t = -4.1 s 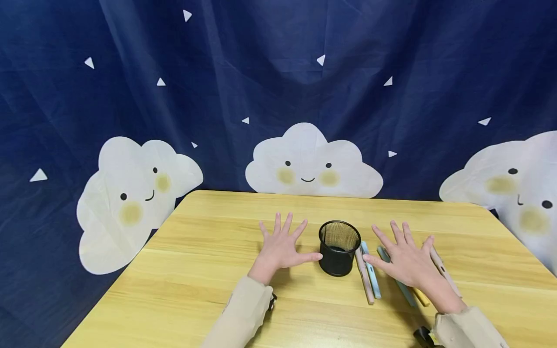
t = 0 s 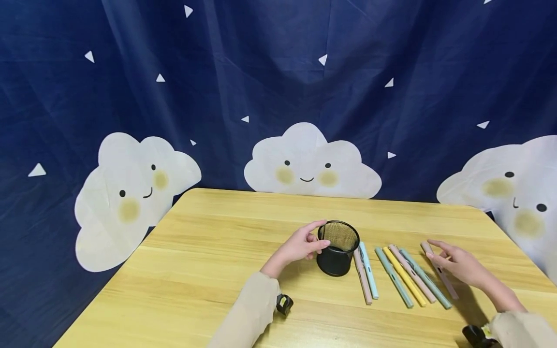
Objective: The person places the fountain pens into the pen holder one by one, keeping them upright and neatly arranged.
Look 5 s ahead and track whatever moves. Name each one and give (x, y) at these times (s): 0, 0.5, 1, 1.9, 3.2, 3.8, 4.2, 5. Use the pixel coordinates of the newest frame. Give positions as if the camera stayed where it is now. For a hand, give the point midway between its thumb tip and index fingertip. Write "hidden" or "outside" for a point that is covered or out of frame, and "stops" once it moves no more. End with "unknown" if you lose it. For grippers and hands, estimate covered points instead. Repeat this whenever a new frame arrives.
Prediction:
pale pink fountain pen: (440, 271) (440, 271) (440, 271) (441, 270) (447, 271) (446, 268) (441, 261) (429, 247)

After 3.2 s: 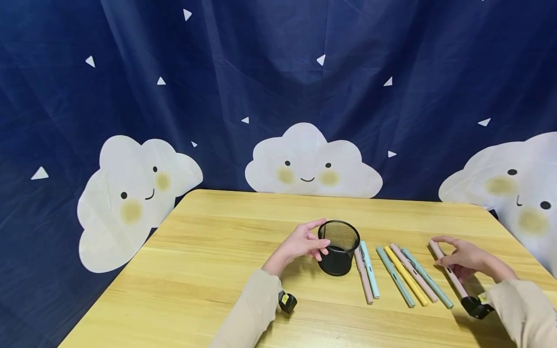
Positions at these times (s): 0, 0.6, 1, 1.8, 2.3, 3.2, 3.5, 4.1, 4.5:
pale pink fountain pen: (448, 270) (447, 267) (442, 260) (429, 246) (417, 239) (396, 228) (390, 226) (379, 227) (375, 227)
right hand: (436, 254) (434, 249) (432, 243) (427, 227) (414, 220) (396, 211) (391, 209) (383, 209) (380, 205)

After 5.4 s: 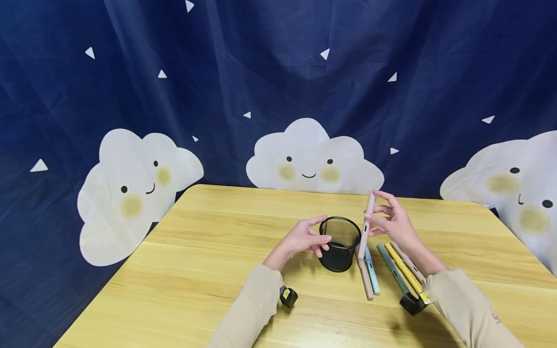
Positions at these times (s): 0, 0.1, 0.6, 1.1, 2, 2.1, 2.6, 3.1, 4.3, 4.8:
pale pink fountain pen: (366, 225) (366, 225) (362, 220) (357, 216) (343, 225) (342, 226) (337, 231) (336, 235) stops
right hand: (369, 204) (368, 202) (367, 199) (363, 195) (348, 204) (347, 205) (339, 209) stops

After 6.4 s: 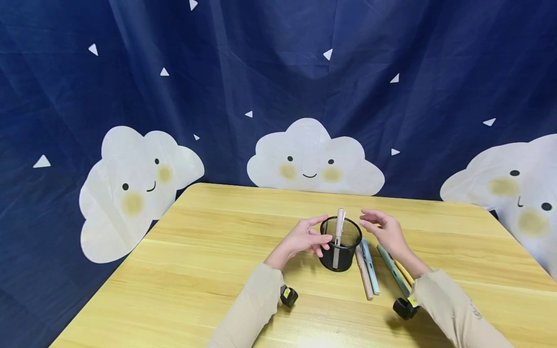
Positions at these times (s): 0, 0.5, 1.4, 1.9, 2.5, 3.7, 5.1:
teal green fountain pen: (415, 256) (415, 256) (415, 256) (415, 256) (415, 256) (415, 256) (436, 271)
right hand: (361, 217) (370, 221) (387, 226) (398, 228) (404, 235) (408, 256) (414, 254)

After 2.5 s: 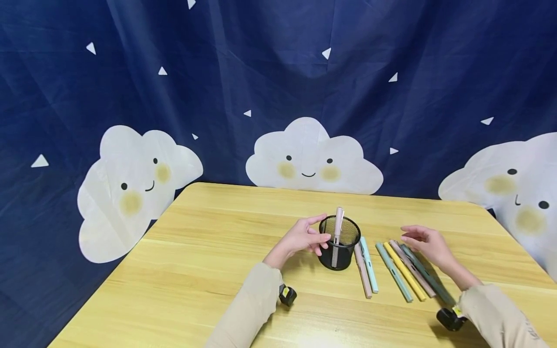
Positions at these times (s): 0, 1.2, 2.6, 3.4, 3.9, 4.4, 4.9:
teal green fountain pen: (426, 274) (426, 274) (435, 268) (433, 259) (428, 252) (419, 245) (410, 238)
right hand: (403, 234) (406, 254) (413, 253) (414, 242) (410, 236) (406, 228) (401, 220)

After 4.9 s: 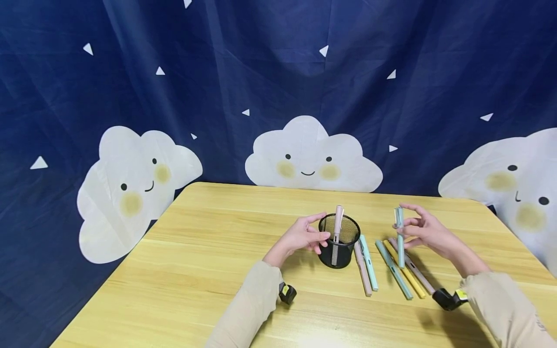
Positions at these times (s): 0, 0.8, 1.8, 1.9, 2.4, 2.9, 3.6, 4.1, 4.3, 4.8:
teal green fountain pen: (400, 237) (385, 228) (368, 219) (365, 219) (357, 219) (353, 216) (349, 220) (344, 227) (344, 229) (345, 232)
right hand: (401, 218) (385, 209) (369, 206) (368, 205) (360, 205) (358, 201) (354, 202) (351, 205) stops

